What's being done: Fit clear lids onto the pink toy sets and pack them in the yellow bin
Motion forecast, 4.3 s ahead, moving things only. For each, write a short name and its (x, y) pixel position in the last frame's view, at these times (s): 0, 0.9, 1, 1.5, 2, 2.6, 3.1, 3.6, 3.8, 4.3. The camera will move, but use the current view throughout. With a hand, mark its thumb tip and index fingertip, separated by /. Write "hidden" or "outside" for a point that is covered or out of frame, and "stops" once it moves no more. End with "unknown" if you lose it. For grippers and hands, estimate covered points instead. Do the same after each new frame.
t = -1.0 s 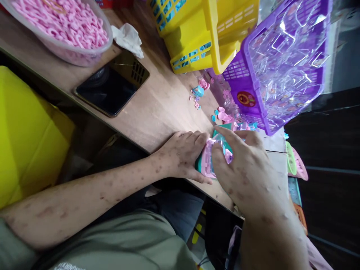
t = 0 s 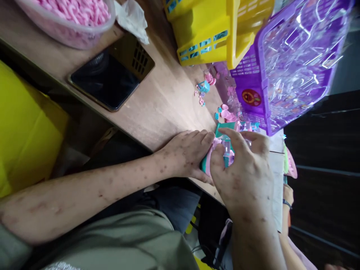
pink and teal toy set: (209, 160) (209, 160) (209, 160) (210, 160) (215, 160) (179, 120) (188, 106) (183, 98) stops
clear plastic lid: (225, 150) (220, 151) (224, 151) (226, 152) (225, 158) (190, 111) (204, 91) (202, 82) stops
pink and teal toy set: hidden hidden hidden hidden hidden (269, 186) (227, 166) (199, 154) stops
left hand: (211, 181)/(213, 144) (211, 181)/(213, 144) (209, 180)/(211, 143) (210, 177)/(212, 142) (211, 181)/(214, 142) (189, 137)/(201, 85) (202, 132)/(230, 111) (192, 165)/(205, 132) (186, 166)/(203, 130) (186, 166)/(202, 129)
right hand: (220, 143)/(219, 130) (221, 146)/(220, 131) (221, 145)/(220, 130) (222, 146)/(220, 132) (232, 126)/(214, 124) (258, 144)/(249, 127) (218, 163)/(235, 145) (284, 119)/(294, 115) (289, 120)/(295, 111) (264, 127)/(284, 116)

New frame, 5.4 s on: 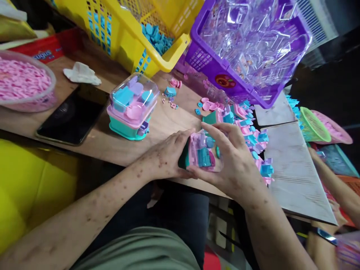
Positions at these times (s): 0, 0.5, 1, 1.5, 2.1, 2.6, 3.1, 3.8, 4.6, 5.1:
pink and teal toy set: (198, 152) (198, 154) (196, 152) (177, 141) (161, 122) stops
clear plastic lid: (207, 150) (205, 150) (203, 150) (179, 119) (165, 110) stops
pink and teal toy set: (224, 124) (224, 124) (224, 124) (224, 124) (199, 147) (198, 153) (202, 149) (201, 147) (204, 147) (206, 149)
clear plastic lid: hidden hidden hidden hidden hidden (309, 53) (283, 79) (230, 132) (247, 134) (236, 146)
left hand: (195, 175)/(199, 132) (192, 172)/(198, 135) (191, 172)/(198, 135) (185, 151)/(212, 128) (197, 160)/(202, 126) (191, 164)/(196, 129) (196, 164)/(203, 127) (202, 165)/(207, 128) (204, 166)/(206, 128) (202, 168)/(205, 128)
right hand: (190, 162)/(199, 123) (193, 159)/(194, 124) (191, 159)/(192, 125) (216, 118)/(220, 83) (249, 117)/(242, 116) (308, 49)/(311, 46) unknown

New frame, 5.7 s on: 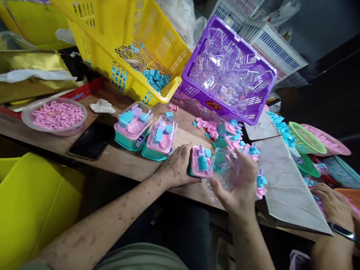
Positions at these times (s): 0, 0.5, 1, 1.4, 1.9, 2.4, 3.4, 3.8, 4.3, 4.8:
pink and teal toy set: (201, 162) (200, 162) (199, 163) (201, 163) (201, 163) (183, 142) stops
clear plastic lid: (226, 167) (207, 156) (206, 159) (206, 160) (203, 160) (188, 132) stops
clear plastic lid: (214, 193) (214, 193) (214, 193) (214, 193) (214, 193) (214, 193) (200, 185) (216, 169) (227, 165) (245, 181)
small blue plastic piece: (214, 183) (214, 183) (214, 183) (214, 183) (214, 183) (214, 183) (194, 189) (198, 181) (202, 175) (218, 141)
left hand: (201, 181)/(197, 144) (200, 182)/(197, 144) (199, 179)/(197, 146) (200, 181)/(197, 147) (199, 181)/(196, 145) (211, 205)/(215, 181) (191, 198)/(230, 164) (211, 183)/(232, 150) (205, 182)/(207, 170) (221, 143)/(223, 143)
right hand: (206, 175)/(230, 146) (202, 152)/(197, 136) (200, 157)/(193, 139) (202, 157)/(196, 140) (203, 154)/(196, 140) (240, 131)/(232, 124) (211, 229)/(261, 165) (214, 185)/(222, 147) (254, 169)/(229, 155) (269, 187)/(245, 168)

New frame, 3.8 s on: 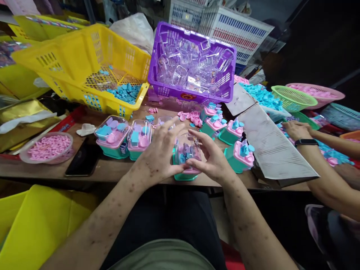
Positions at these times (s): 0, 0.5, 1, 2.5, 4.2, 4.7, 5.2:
pink and teal toy set: (139, 140) (139, 140) (139, 140) (139, 140) hidden outside (147, 197)
clear plastic lid: (139, 132) (139, 132) (139, 132) (139, 132) hidden outside (143, 190)
pink and teal toy set: (187, 164) (187, 164) (187, 164) (192, 160) hidden hidden (202, 164)
clear plastic lid: (187, 150) (201, 144) (225, 155) (200, 155) hidden hidden (210, 157)
small blue plastic piece: (172, 164) (182, 160) (183, 126) hidden hidden hidden hidden
left hand: (187, 164)/(186, 129) (186, 165)/(185, 154) (184, 127)/(187, 127) (191, 178)/(184, 146) unknown
right hand: (185, 164)/(188, 130) (218, 139)/(203, 136) (247, 152)/(224, 142) (182, 165)/(178, 136) unknown

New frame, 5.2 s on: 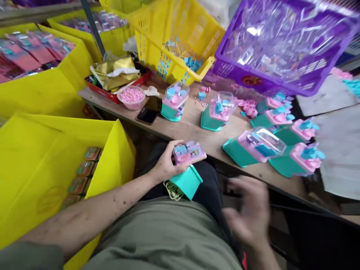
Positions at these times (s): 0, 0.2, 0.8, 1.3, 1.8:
pink and teal toy set: (188, 157) (184, 150) (183, 182) (176, 191) (176, 193)
clear plastic lid: (187, 150) (182, 144) (183, 158) (173, 175) (170, 178)
left hand: (190, 164)/(183, 142) (189, 157)/(177, 140) (177, 188)/(188, 145) (168, 195)/(177, 164) (166, 201)/(172, 169)
right hand: (204, 208)/(210, 178) (177, 206)/(183, 171) (187, 173)/(172, 175) (186, 171)/(179, 174) unknown

